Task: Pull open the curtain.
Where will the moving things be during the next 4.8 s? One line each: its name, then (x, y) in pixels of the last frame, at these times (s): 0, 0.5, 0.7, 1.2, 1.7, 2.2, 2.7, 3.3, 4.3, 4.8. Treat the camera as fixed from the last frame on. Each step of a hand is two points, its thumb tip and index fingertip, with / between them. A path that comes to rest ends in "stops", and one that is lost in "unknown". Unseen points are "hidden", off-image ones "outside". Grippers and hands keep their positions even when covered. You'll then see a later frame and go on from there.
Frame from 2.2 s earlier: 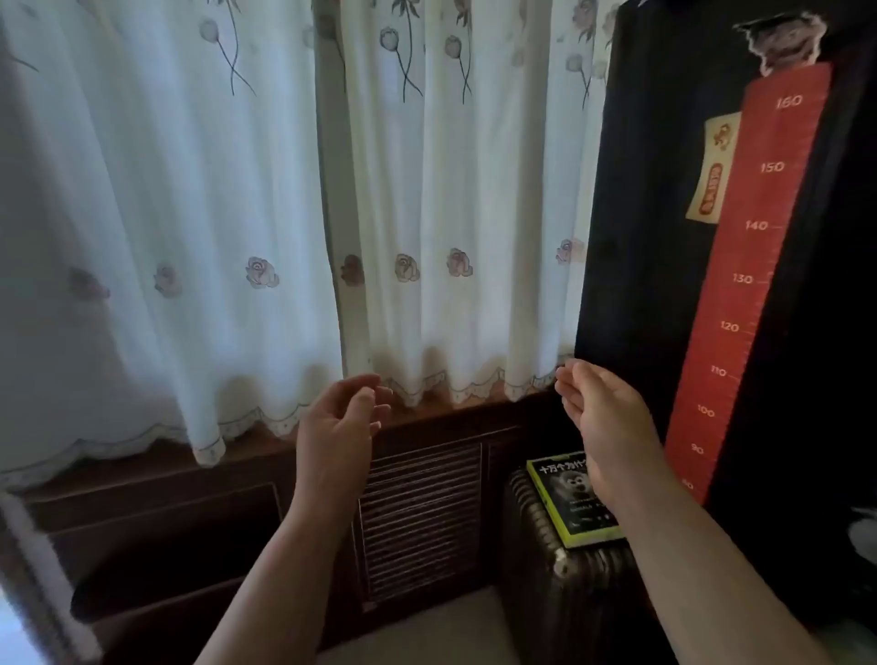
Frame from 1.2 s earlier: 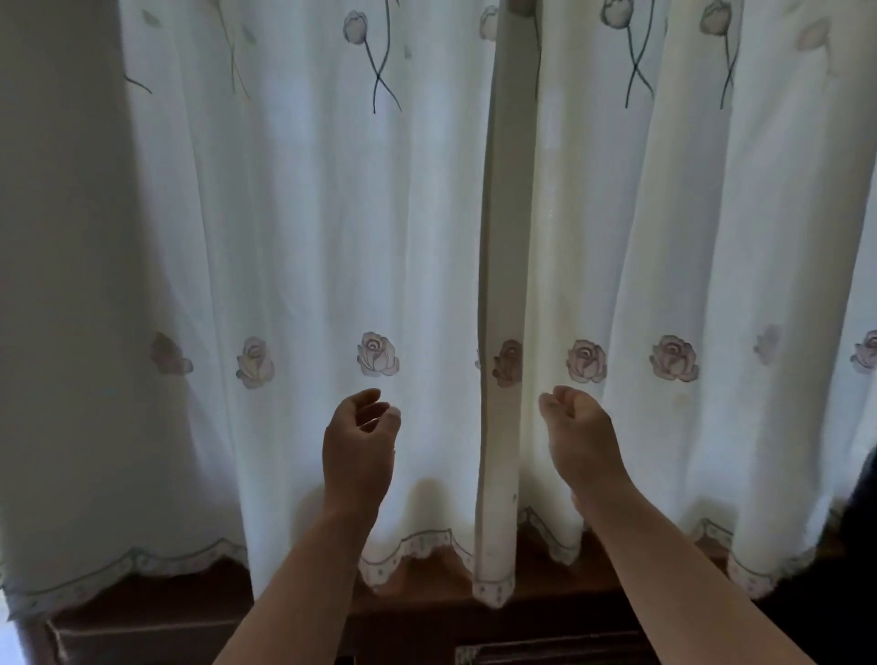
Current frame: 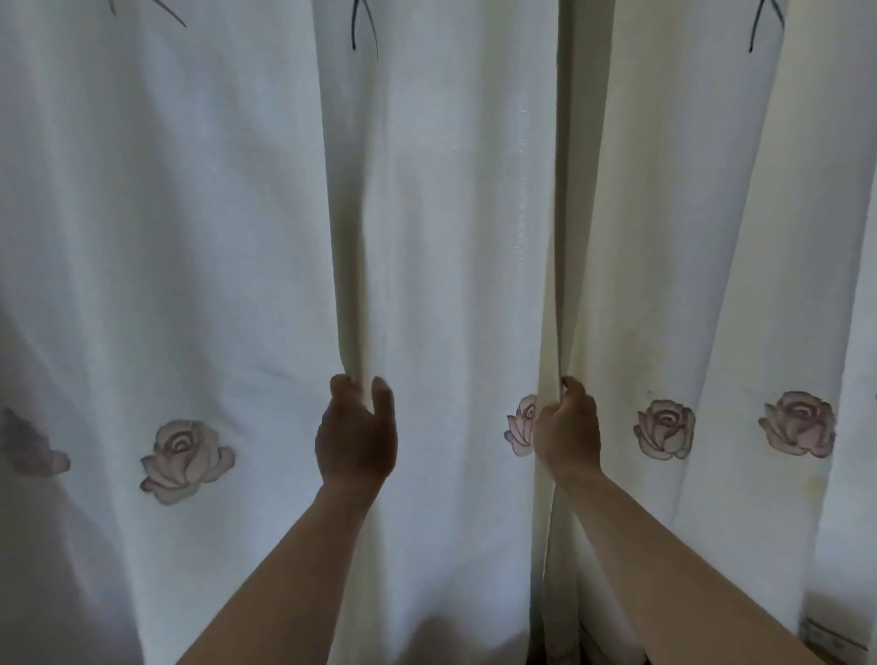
white rose-print curtain panel: (295, 329) (241, 348) (193, 348) outside outside outside outside outside outside outside
left hand: (375, 378)/(359, 391) (310, 395)/(297, 413) (255, 397)/(246, 418) (39, 410)/(35, 435) outside outside outside outside outside (59, 348)/outside
right hand: (560, 403)/(564, 379) (434, 384)/(520, 359) (427, 382)/(423, 393) (215, 390)/(222, 410) (66, 381)/(92, 383) outside/(17, 354) outside outside outside (200, 329)/(217, 305)

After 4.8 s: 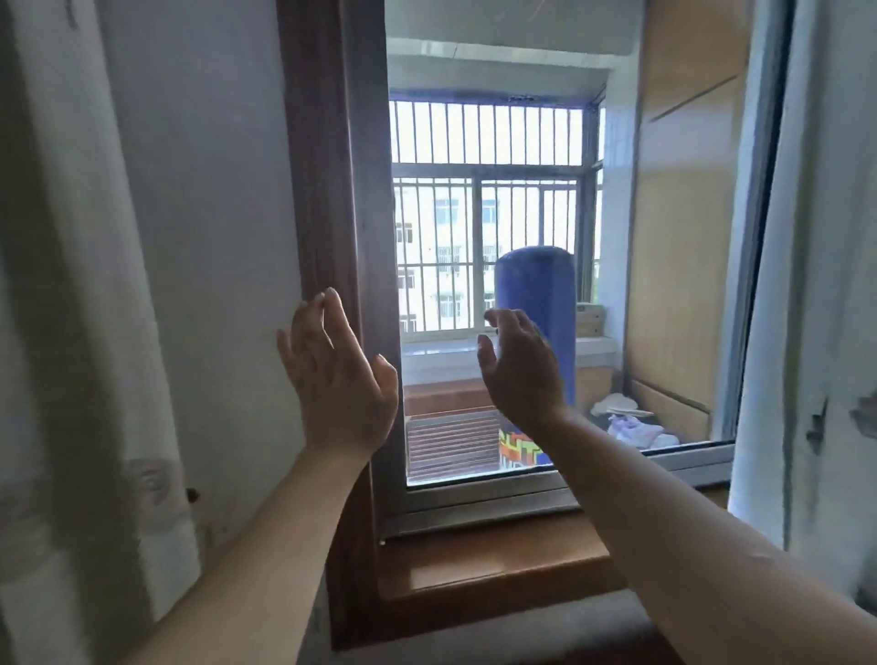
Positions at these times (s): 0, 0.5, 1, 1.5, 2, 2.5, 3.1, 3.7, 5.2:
white rose-print curtain panel: (815, 315) (815, 315) (815, 315) outside outside outside outside outside outside
left hand: (375, 357)/(332, 297) (656, 349)/(584, 303) outside/(728, 316) outside/(753, 316) (859, 338)/(866, 344) outside outside outside outside
right hand: (483, 335)/(487, 314) (769, 332)/(798, 291) outside outside outside outside outside outside outside

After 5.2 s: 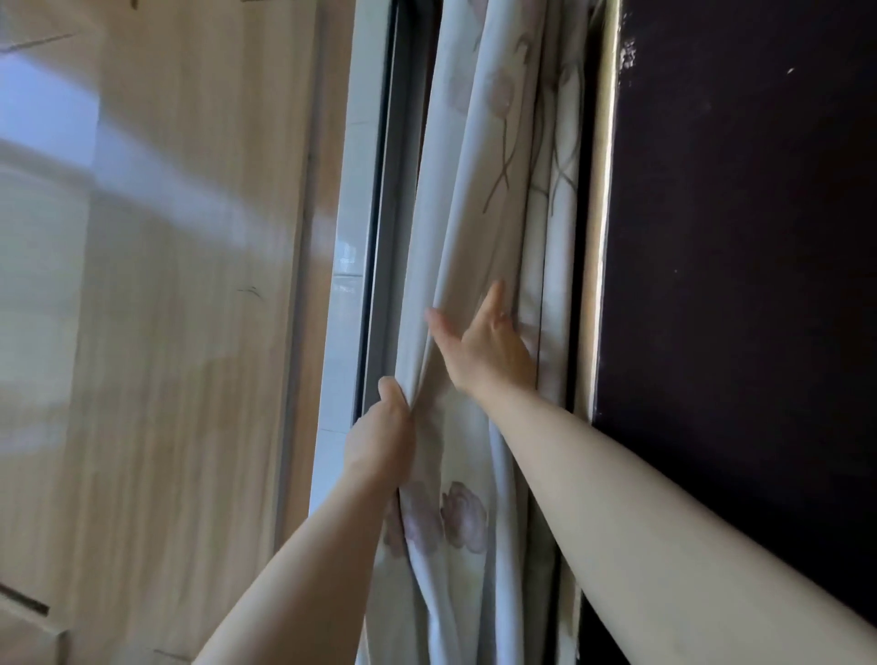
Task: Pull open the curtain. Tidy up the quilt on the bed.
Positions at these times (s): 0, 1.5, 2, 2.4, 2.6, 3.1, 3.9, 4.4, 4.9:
white rose-print curtain panel: (473, 288) (490, 282) (497, 322) (544, 374) (620, 422) (754, 511) stops
left hand: (384, 420)/(393, 406) (446, 417)/(414, 328) (442, 460)/(380, 412) (448, 528)/(346, 456) outside/(324, 535) unknown
right hand: (438, 308)/(505, 276) (494, 351)/(525, 293) (517, 400)/(551, 329) (603, 418)/(609, 358) (663, 492)/(651, 419) unknown

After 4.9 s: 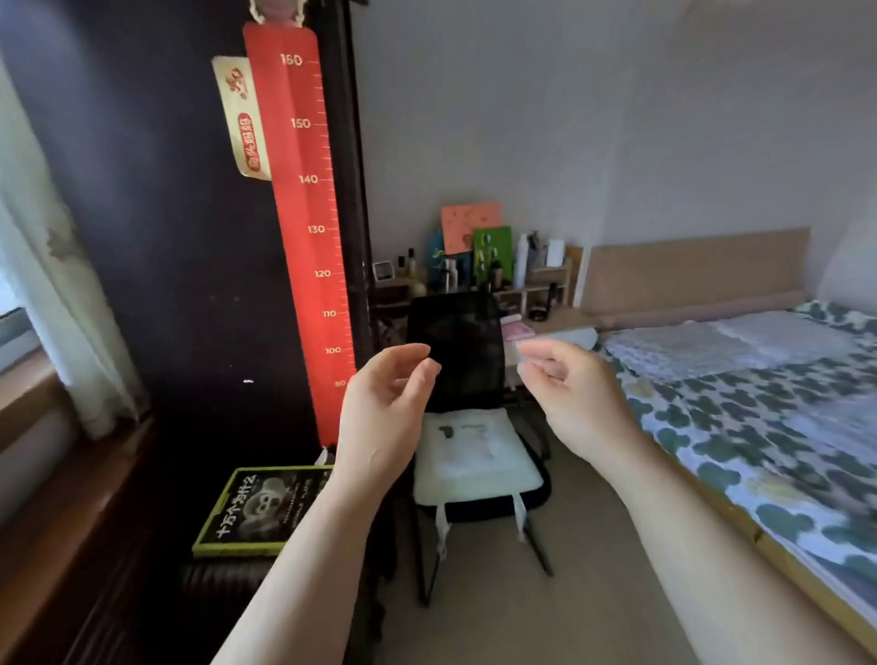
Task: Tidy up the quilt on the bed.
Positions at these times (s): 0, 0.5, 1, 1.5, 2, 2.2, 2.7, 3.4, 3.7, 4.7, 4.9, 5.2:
light gray quilt: (839, 428) (839, 428) (839, 428) (839, 428) (839, 428) (839, 428) (839, 428) (839, 428) (839, 428) outside outside outside
left hand: (429, 360)/(435, 346) (710, 346)/(712, 338) (829, 346)/(829, 342) (797, 295)/(800, 294) (799, 299)/(799, 299) (815, 290)/(814, 290) (818, 292)/(820, 292) (814, 322)/(816, 324) (813, 355)/(816, 353) (797, 422)/(794, 418) (777, 418)/(772, 413) (731, 411)/(733, 407)
right hand: (524, 361)/(514, 339) (803, 360)/(785, 342) outside outside/(874, 310) (865, 313)/(859, 309) (876, 306)/(871, 302) outside (863, 351)/(862, 352) (858, 385)/(859, 385) (856, 448)/(851, 449) (827, 437)/(824, 443) (773, 428)/(769, 434)

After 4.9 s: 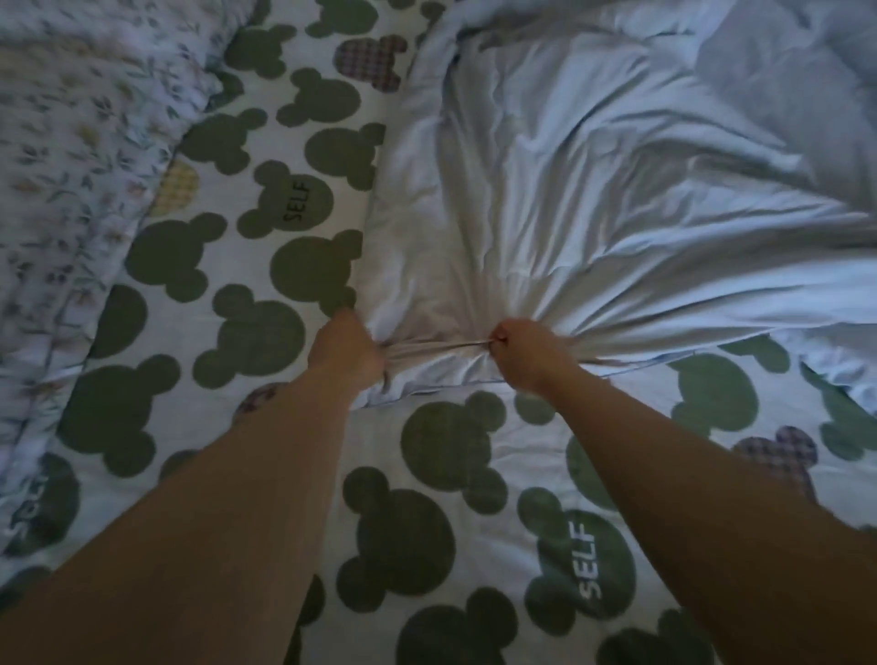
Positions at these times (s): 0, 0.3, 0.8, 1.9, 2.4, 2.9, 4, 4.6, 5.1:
light gray quilt: (630, 192) (624, 258) (602, 286) (453, 317) (417, 310) (341, 343) (320, 288) (382, 396) (263, 502)
left hand: (375, 345)/(349, 319) (285, 456)/(274, 405) (315, 407)/(286, 385) (77, 488)/(72, 476) (141, 367)/(135, 379) (86, 357)/(87, 354) (136, 530)/(90, 478) (141, 633)/(149, 608) outside
right hand: (498, 336)/(492, 339) (420, 461)/(421, 478) (441, 397)/(440, 401) (285, 337)/(292, 322) (277, 290)/(254, 254) (239, 222)/(241, 205) (240, 432)/(266, 437) (354, 587)/(369, 563) outside

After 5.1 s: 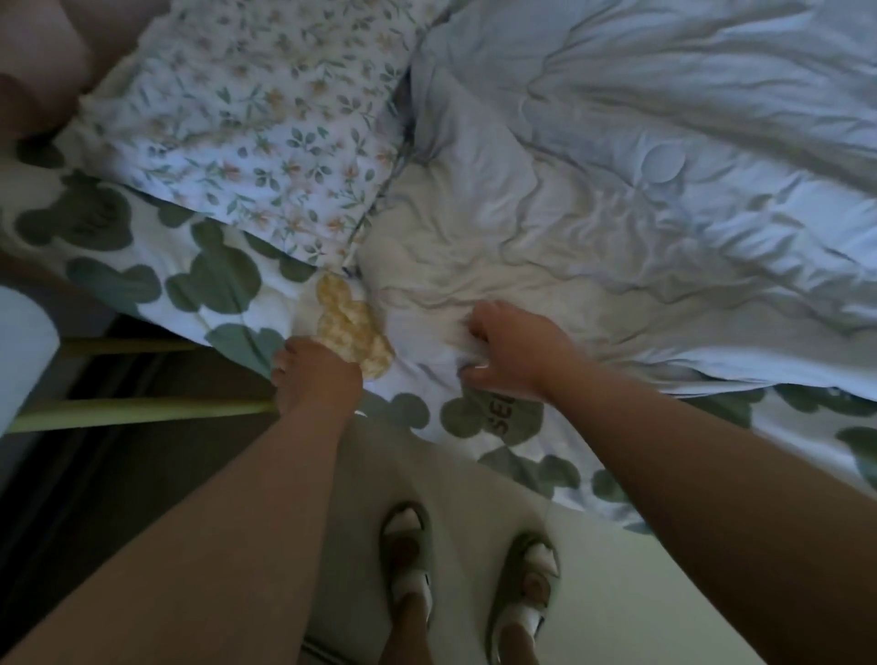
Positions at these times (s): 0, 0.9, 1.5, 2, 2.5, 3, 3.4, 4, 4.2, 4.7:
light gray quilt: (651, 192) (622, 194) (682, 210) (759, 233) (793, 296) (865, 322) outside outside outside (867, 319)
white bed sheet with green mouse-head pattern: (438, 418) (438, 418) (438, 418) (438, 418) (845, 543) outside outside outside outside outside
left hand: (346, 361)/(298, 344) (327, 275)/(327, 282) (328, 313)/(293, 271) (654, 432)/(630, 365) (707, 464)/(740, 446) (792, 510)/(811, 479) (816, 587)/(858, 526) (839, 608)/(846, 531) (853, 539)/outside (790, 479)/(781, 454)
right hand: (458, 369)/(474, 330) (436, 395)/(445, 320) (509, 372)/(525, 373) (738, 466)/(769, 408) (872, 559)/(857, 524) outside outside outside outside outside

